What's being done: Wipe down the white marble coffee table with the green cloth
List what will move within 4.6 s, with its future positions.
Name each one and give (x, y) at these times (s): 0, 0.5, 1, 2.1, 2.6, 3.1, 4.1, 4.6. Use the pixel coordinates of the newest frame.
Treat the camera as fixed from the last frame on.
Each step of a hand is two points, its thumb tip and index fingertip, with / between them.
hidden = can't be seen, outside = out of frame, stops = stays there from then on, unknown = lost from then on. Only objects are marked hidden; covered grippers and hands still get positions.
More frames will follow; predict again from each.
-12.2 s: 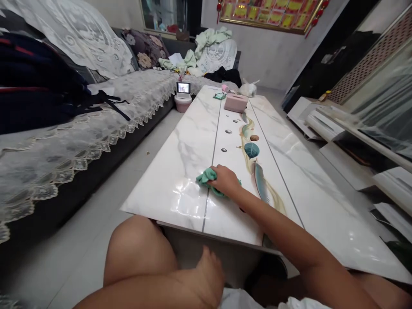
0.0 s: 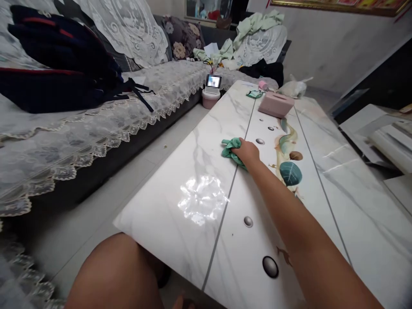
green cloth: (234, 150) (247, 158) (230, 244) (248, 195) (277, 160) (286, 233) (290, 240) (320, 176)
right hand: (233, 147)/(237, 144) (246, 159)/(249, 154) (233, 251)/(225, 228) (248, 199)/(242, 188) (271, 159)/(275, 155) (280, 238)/(273, 217) (295, 245)/(283, 224) (314, 177)/(318, 173)

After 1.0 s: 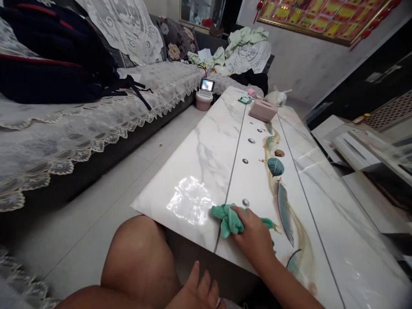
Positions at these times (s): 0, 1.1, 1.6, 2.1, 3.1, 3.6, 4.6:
green cloth: (232, 221) (244, 183) (265, 156) (274, 210) (276, 217) (297, 169) (324, 276)
right hand: (235, 226)/(227, 209) (244, 186)/(239, 178) (260, 156)/(264, 153) (269, 214)/(263, 200) (280, 220)/(270, 206) (292, 170)/(295, 167) (331, 276)/(312, 262)

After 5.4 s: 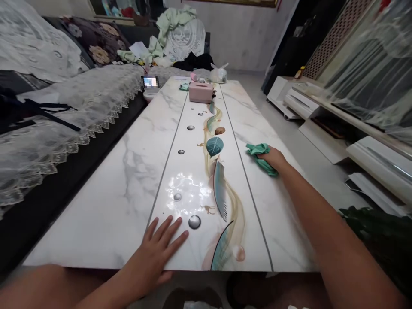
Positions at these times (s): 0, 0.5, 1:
green cloth: (263, 156) (281, 221) (313, 260)
right hand: (256, 154)/(256, 150) (280, 221)/(273, 208) (315, 268)/(306, 249)

